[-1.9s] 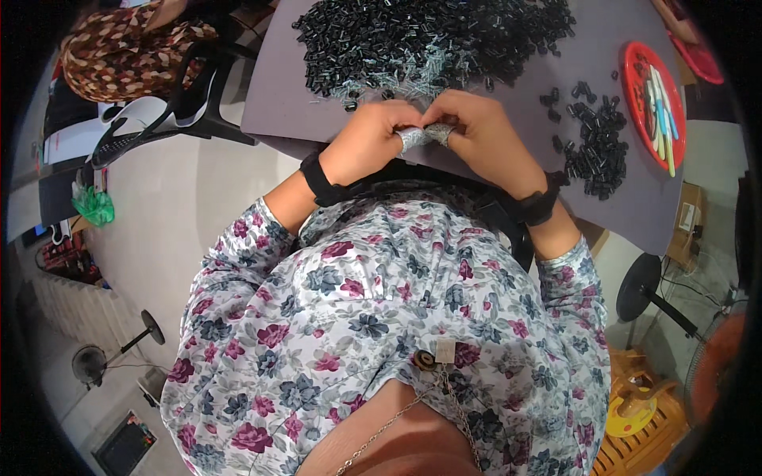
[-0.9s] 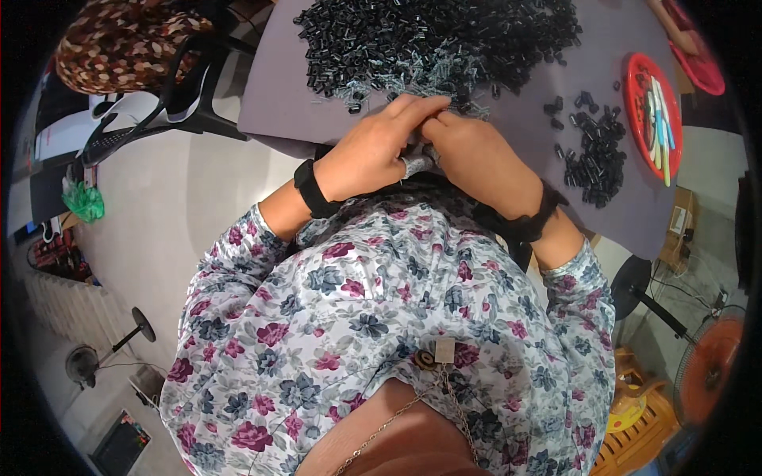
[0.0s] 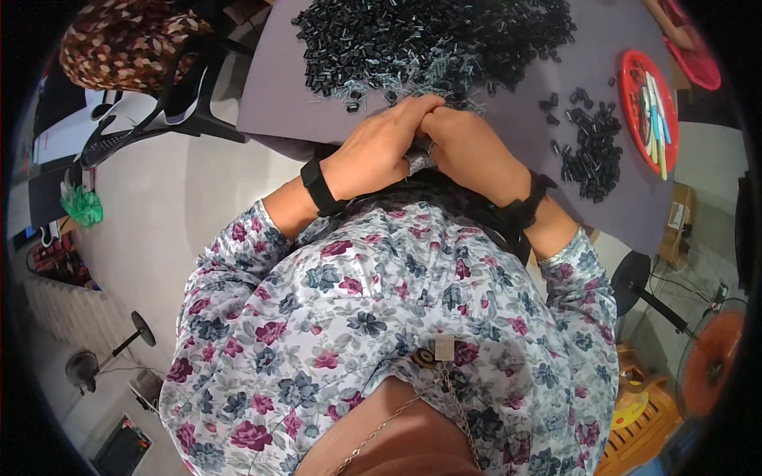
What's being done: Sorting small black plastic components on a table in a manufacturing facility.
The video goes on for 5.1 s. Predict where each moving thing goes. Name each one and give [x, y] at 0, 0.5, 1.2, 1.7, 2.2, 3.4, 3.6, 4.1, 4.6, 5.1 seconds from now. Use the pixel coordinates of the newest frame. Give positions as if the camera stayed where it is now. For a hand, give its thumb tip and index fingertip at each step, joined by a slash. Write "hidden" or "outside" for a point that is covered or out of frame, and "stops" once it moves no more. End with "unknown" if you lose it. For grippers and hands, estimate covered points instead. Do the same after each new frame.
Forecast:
small black plastic clip: hidden hidden hidden hidden hidden [429, 114] [431, 115] [431, 110] [430, 129] [423, 140]
left hand: [397, 150]/[442, 100] [391, 145]/[437, 101] [454, 87]/[471, 81] [417, 81]/[444, 74] [478, 83]/[483, 81] [415, 116]/[431, 105] [416, 117]/[431, 108] [415, 115]/[431, 104] [406, 127]/[432, 122] [413, 147]/[428, 138]
right hand: [438, 140]/[420, 129] [464, 138]/[452, 122] [509, 98]/[501, 81] [497, 95]/[498, 85] [523, 112]/[520, 99] [447, 124]/[436, 94] [448, 124]/[438, 91] [453, 119]/[444, 84] [445, 131]/[435, 96] [434, 143]/[424, 115]

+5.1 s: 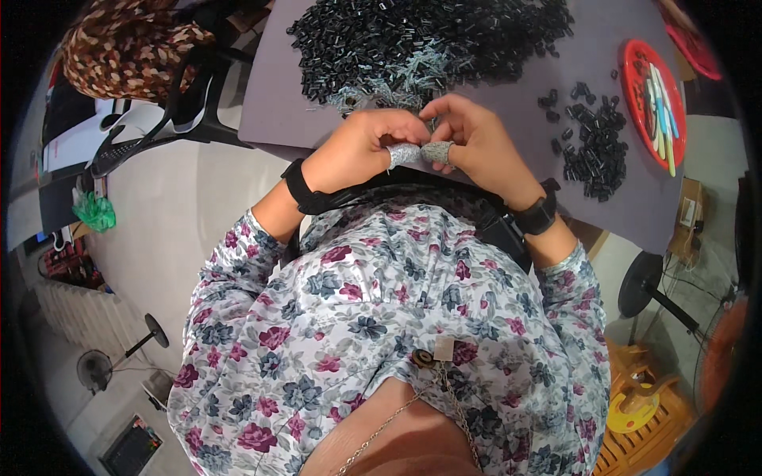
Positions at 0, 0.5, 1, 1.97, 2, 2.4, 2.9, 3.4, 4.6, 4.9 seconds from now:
small black plastic clip: [421, 145] [410, 127] [412, 128] [412, 130] [412, 130] [413, 130] [455, 148] [446, 124] [418, 122] [417, 119]
left hand: [412, 153]/[426, 143] [401, 137]/[408, 121] [403, 140]/[410, 123] [405, 140]/[411, 125] [406, 141]/[412, 125] [408, 140]/[414, 124] [446, 154]/[453, 142] [410, 136]/[444, 120] [407, 132]/[415, 120] [407, 130]/[414, 116]
right hand: [432, 148]/[422, 120] [445, 103]/[433, 94] [455, 104]/[453, 92] [441, 79]/[424, 62] [441, 79]/[423, 62] [454, 74]/[440, 51] [497, 81]/[494, 44] [502, 103]/[491, 61] [449, 143]/[443, 133] [449, 133]/[446, 118]

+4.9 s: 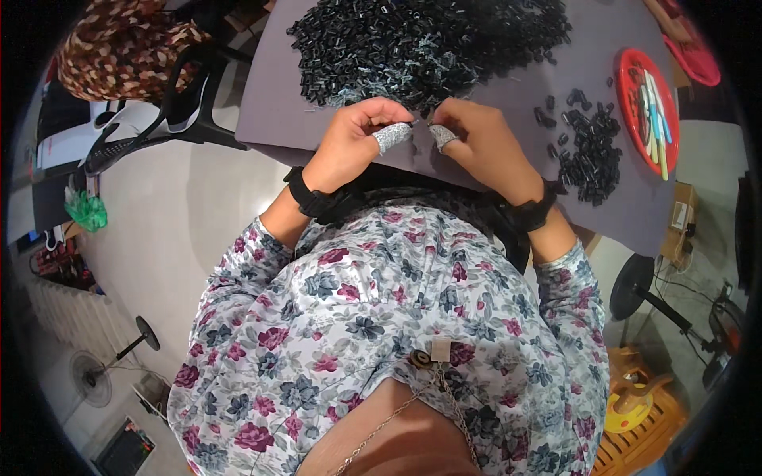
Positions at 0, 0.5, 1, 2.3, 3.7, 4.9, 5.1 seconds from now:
small batch of black plastic parts: [589, 151] [589, 151] [589, 151] hidden [565, 148] [593, 174] [581, 169]
left hand: [402, 134]/[409, 120] [406, 140]/[414, 125] [404, 138]/[414, 116] [366, 164]/[423, 109] [420, 143]/[459, 118] [376, 175]/[428, 149] [363, 160]/[415, 137]
right hand: [444, 137]/[441, 122] [440, 122]/[428, 116] [438, 132]/[420, 126] [411, 151]/[391, 145] [564, 129]/[560, 98] [579, 148]/[574, 111] [541, 154]/[529, 124]

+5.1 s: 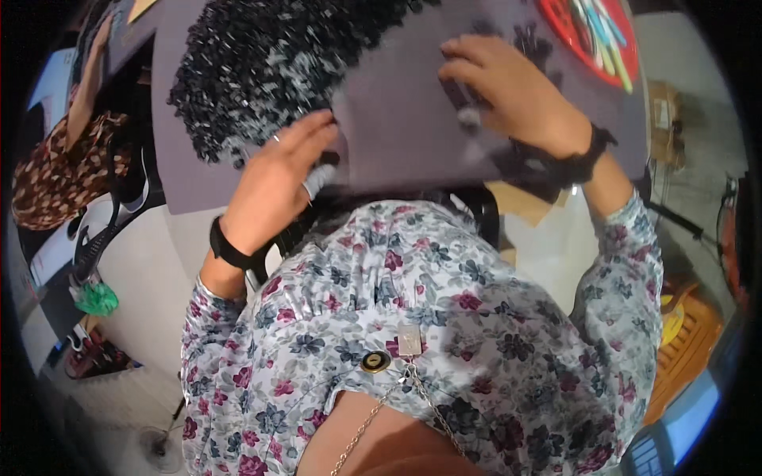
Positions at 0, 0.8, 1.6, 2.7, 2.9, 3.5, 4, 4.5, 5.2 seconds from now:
small batch of black plastic parts: [522, 101] [494, 53] [530, 68] stops
open cardboard box: [522, 200] [522, 200] [522, 200] [531, 152] [530, 148] [537, 148] [543, 149] [533, 145] [544, 194]
left hand: [293, 170]/[333, 129] [294, 140]/[340, 100] [281, 136]/[327, 95] [277, 138]/[322, 95] [277, 140]/[320, 96] [280, 139]/[321, 99] [282, 140]/[324, 101] [283, 143]/[322, 104] [292, 130]/[330, 96]
right hand: [481, 97]/[452, 70] [468, 56]/[448, 29] [580, 108]/[581, 89] [454, 154]/[464, 135] [454, 155]/[460, 136] [493, 152]/[495, 150] [506, 161]/[509, 159] [476, 153]/[482, 153] [614, 115]/[629, 101]

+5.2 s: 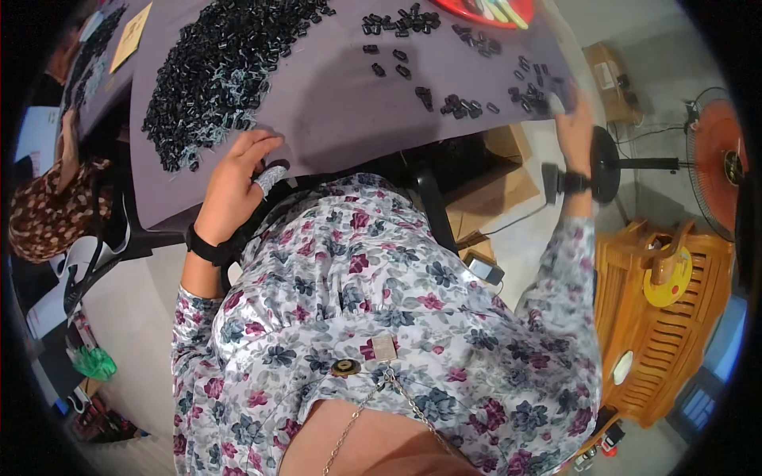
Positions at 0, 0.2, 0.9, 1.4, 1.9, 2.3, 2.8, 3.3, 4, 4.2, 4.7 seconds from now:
small batch of black plastic parts: [458, 69] [469, 69] [450, 60] [418, 31] [433, 66] [491, 109] [395, 22] [407, 35] [416, 64] [443, 98] hidden
left hand: [251, 177]/[280, 141] [254, 178]/[287, 139] [254, 178]/[285, 140] [350, 60]/[373, 15] [400, 83]/[424, 54] [460, 130]/[483, 110] [381, 2]/outside [375, 39]/[396, 18] [372, 85]/[394, 56] [413, 105]/[438, 86] [404, 52]/[414, 38]
right hand: [555, 100]/[566, 82] [529, 79]/[542, 59] [510, 87]/[520, 64] [449, 52]/[455, 20] [443, 70]/[431, 48] [501, 120]/[491, 97] [470, 69]/[469, 42] [428, 44]/[419, 18] [443, 79]/[432, 60] [470, 112]/[459, 92] [477, 51]/[477, 43]

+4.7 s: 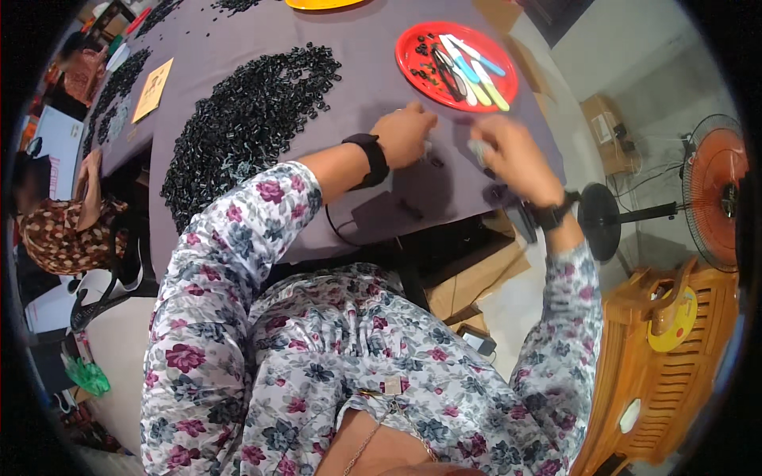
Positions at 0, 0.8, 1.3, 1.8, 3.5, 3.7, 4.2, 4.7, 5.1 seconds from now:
small black plastic clip: hidden hidden hidden hidden [467, 195] [467, 195] [467, 195] [498, 209] hidden
left hand: [420, 147]/[429, 133] [409, 171]/[425, 163] [407, 179]/[428, 164] [436, 193]/[456, 175] [412, 217]/[411, 224] [410, 223]/[406, 230] [391, 223]/[393, 226] [236, 194]/[238, 180] [252, 221]/[248, 200]
right hand: [481, 147]/[482, 139] [439, 75]/[436, 68] [439, 73]/[441, 68] [496, 120]/[490, 118] [404, 232]/[404, 210] [404, 236]/[399, 212] [408, 227]/[406, 212] [501, 219]/[500, 205] [395, 194]/[384, 175]

